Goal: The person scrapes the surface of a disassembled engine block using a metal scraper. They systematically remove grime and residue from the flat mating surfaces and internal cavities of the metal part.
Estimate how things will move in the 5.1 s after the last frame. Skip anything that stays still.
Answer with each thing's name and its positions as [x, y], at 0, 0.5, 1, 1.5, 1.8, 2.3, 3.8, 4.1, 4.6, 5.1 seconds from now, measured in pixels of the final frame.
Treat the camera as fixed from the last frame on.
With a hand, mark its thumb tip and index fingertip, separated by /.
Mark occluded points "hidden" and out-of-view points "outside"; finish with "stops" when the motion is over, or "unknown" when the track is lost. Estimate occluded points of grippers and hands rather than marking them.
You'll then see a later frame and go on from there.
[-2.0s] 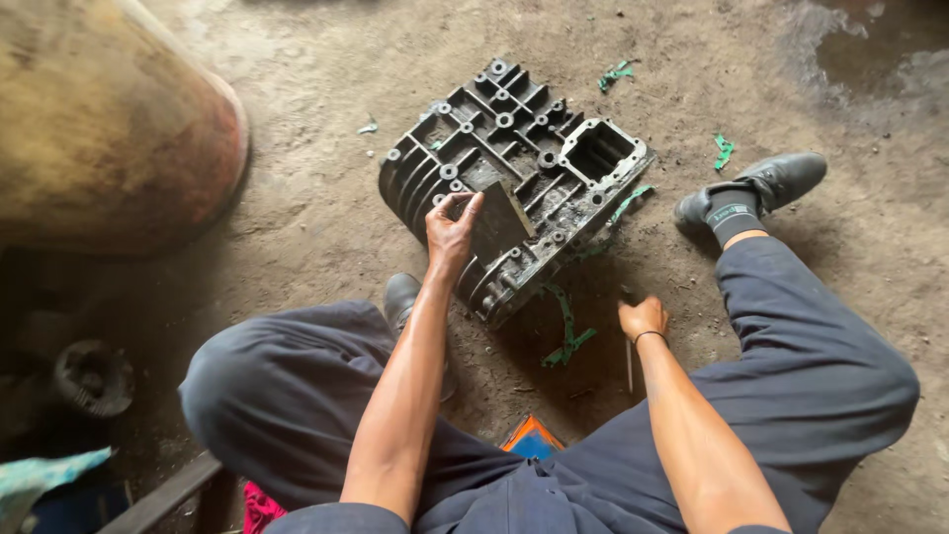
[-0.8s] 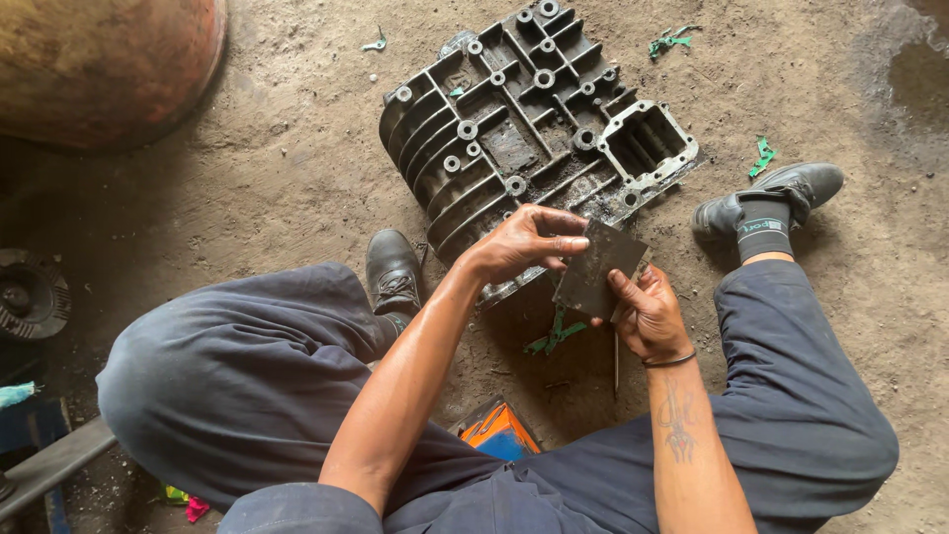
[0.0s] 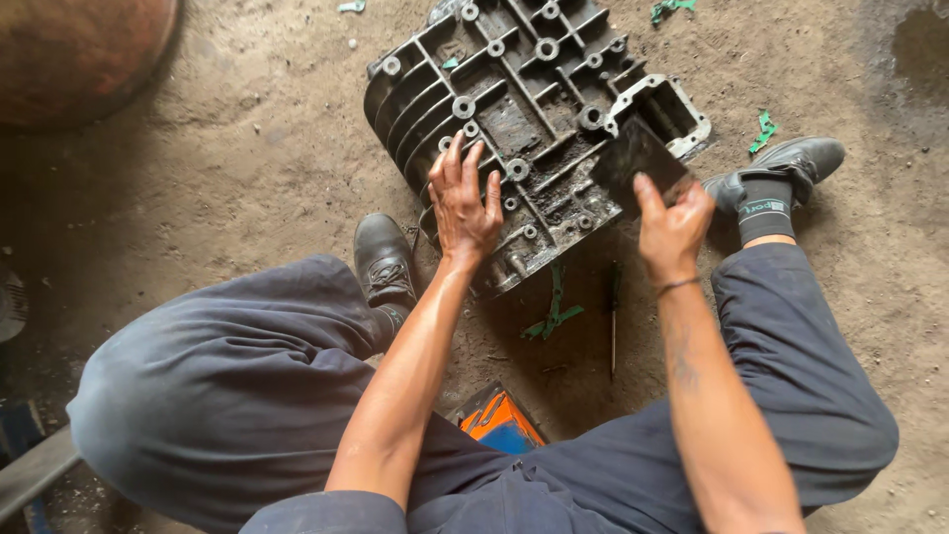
flat metal scraper plate: [641, 165] [615, 142] [616, 139] [611, 148] [597, 153] [597, 148] [611, 151] [613, 154] [621, 142] [624, 144]
ribbed metal engine block: [528, 126] [509, 116] [522, 118] stops
right hand: [638, 177]/[649, 175] [602, 161]/[613, 149] [605, 147]/[612, 135] [607, 157]/[611, 144] [593, 168]/[594, 156] [591, 154]/[602, 144] [606, 166]/[618, 156] [611, 160]/[626, 155] [610, 157]/[617, 145] [599, 158]/[602, 152]

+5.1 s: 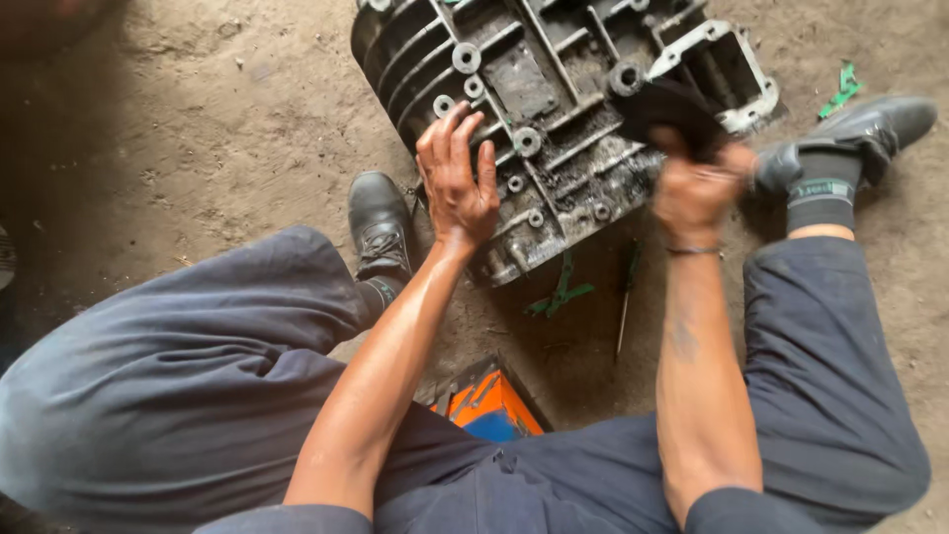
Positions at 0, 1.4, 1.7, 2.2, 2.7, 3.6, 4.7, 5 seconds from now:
flat metal scraper plate: [672, 117] [635, 127] [629, 131] [631, 127] [617, 133] [612, 139] [604, 139] [589, 134]
ribbed metal engine block: [549, 86] [583, 113] stops
left hand: [492, 145]/[478, 115] [608, 122]/[604, 109] [603, 126]/[597, 115] [609, 124]/[612, 108] [595, 129]/[592, 118] [583, 130]/[589, 119] [581, 132]/[574, 126] [572, 131]/[572, 125]
right hand: [638, 133]/[642, 125] [646, 137]/[649, 123] [641, 129]/[636, 124] [642, 127]/[639, 121] [631, 124]/[622, 122] [630, 137]/[619, 134] [620, 140]/[614, 141] [616, 126]/[603, 129]

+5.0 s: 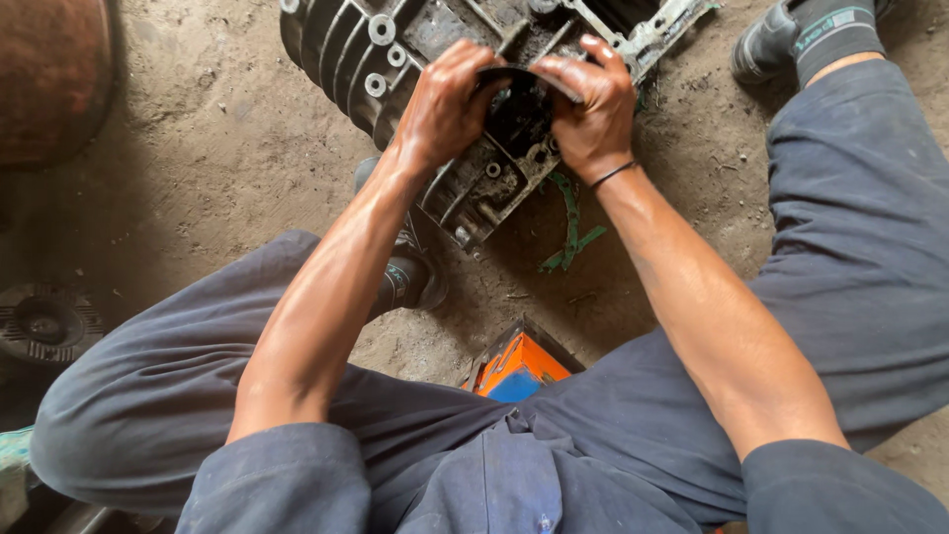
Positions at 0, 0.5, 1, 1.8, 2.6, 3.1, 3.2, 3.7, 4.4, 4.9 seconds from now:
flat metal scraper plate: [522, 80] [550, 83] [536, 86] [539, 98] [523, 106] [552, 76] [551, 77] [545, 89] [553, 78] [555, 85]
left hand: [505, 82]/[504, 77] [528, 88]/[524, 79] [511, 95]/[508, 83] [521, 105]/[515, 96] [510, 123]/[508, 109] [531, 96]/[528, 82] [530, 95]/[528, 82] [530, 94]/[524, 88] [530, 89]/[530, 78] [532, 90]/[531, 80]
right hand: [545, 64]/[532, 70] [561, 80]/[556, 80] [546, 85]/[539, 86] [550, 95]/[554, 102] [533, 104]/[545, 109] [556, 93]/[566, 92] [553, 81]/[565, 91] [555, 80]/[563, 98] [560, 78]/[574, 94] [554, 76]/[571, 91]

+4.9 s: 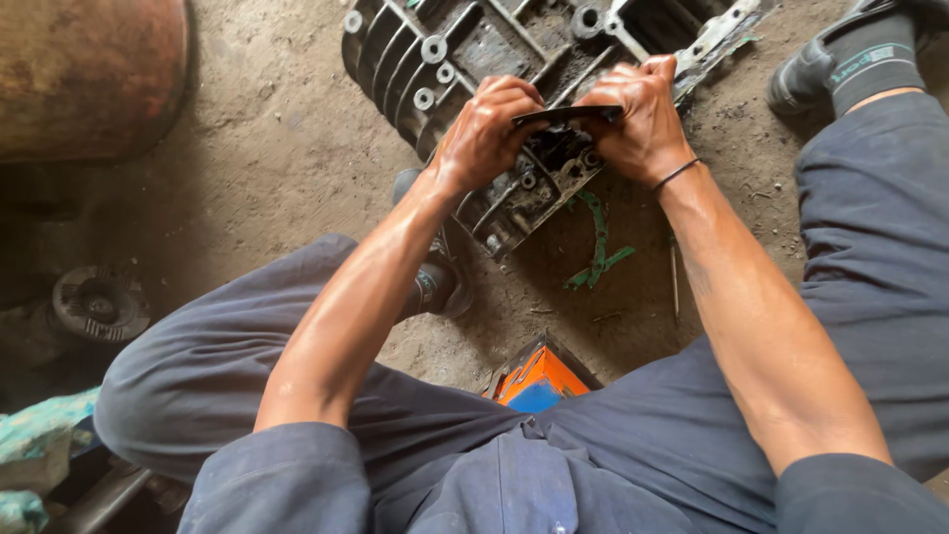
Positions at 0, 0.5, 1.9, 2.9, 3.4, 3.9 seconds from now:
flat metal scraper plate: [566, 116] [568, 119] [552, 120] [579, 95] [577, 82] [575, 95]
left hand: [544, 121]/[543, 111] [541, 127]/[541, 116] [533, 127]/[529, 118] [558, 98]/[554, 92] [553, 89]/[547, 83] [557, 83]/[558, 82]
right hand: [566, 107]/[582, 121] [571, 111]/[575, 129] [559, 104]/[566, 122] [590, 89]/[593, 111] [593, 80]/[594, 95] [599, 78]/[593, 100]

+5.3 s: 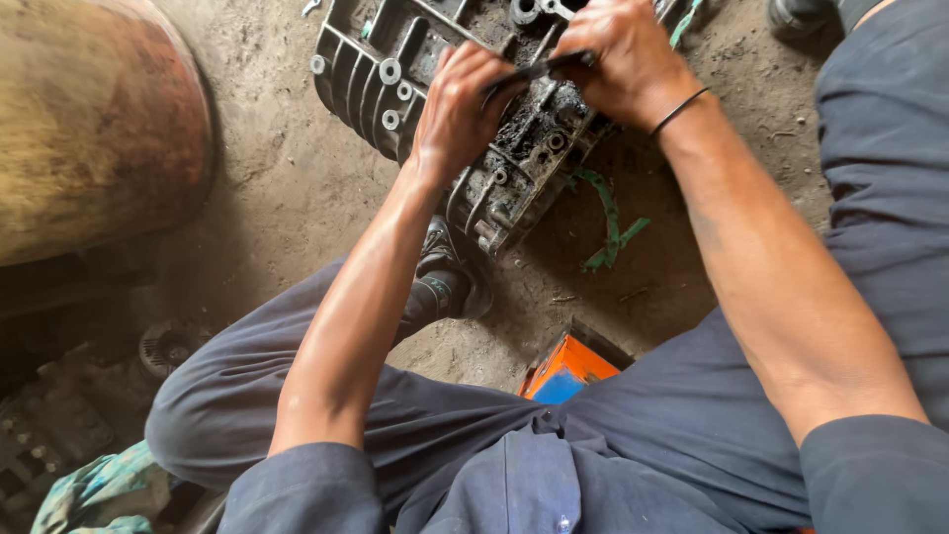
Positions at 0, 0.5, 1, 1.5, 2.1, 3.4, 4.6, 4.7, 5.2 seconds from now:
flat metal scraper plate: [537, 71] [544, 61] [546, 58] [550, 69] [546, 78] [554, 48] [643, 52] [626, 37] [593, 25]
ribbed metal engine block: [489, 74] [489, 74] [489, 74] [489, 74] [489, 74] [489, 74] [472, 80] [470, 74] [472, 83]
left hand: [518, 88]/[513, 78] [530, 80]/[516, 80] [534, 84]/[525, 77] [531, 91]/[521, 88] [530, 87]/[516, 84] [536, 84]/[519, 79] [462, 116]/[427, 95] stops
right hand: [570, 53]/[568, 76] [568, 75]/[575, 79] [568, 73]/[571, 58] [569, 75]/[579, 61] [563, 73]/[570, 81] [571, 72]/[578, 47] [637, 75]/[646, 70] [621, 57]/[644, 55] [590, 60]/[637, 51]

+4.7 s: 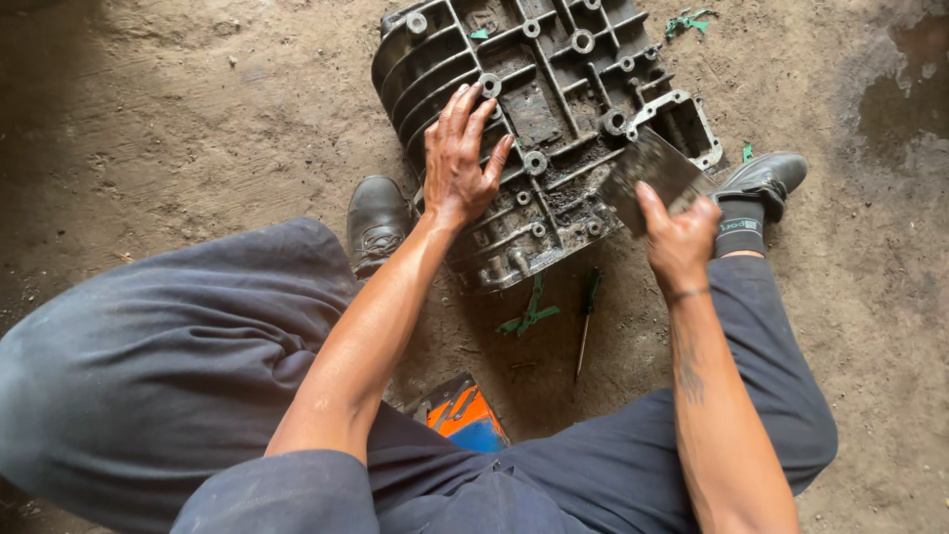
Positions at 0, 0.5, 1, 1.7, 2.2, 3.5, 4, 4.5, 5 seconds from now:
flat metal scraper plate: [654, 179] [634, 153] [609, 153] [651, 110] [648, 121] [635, 133] [653, 114] [622, 121] [639, 104]
ribbed metal engine block: [544, 119] [540, 125] [536, 130] [530, 124] [521, 123] [507, 126] stops
right hand: [644, 190]/[656, 199] [614, 171]/[653, 193] [602, 164]/[605, 159] [642, 119]/[662, 135] [632, 134]/[656, 150] [621, 147]/[622, 172] [635, 131]/[638, 157] [615, 143]/[619, 161] [630, 120]/[638, 145]

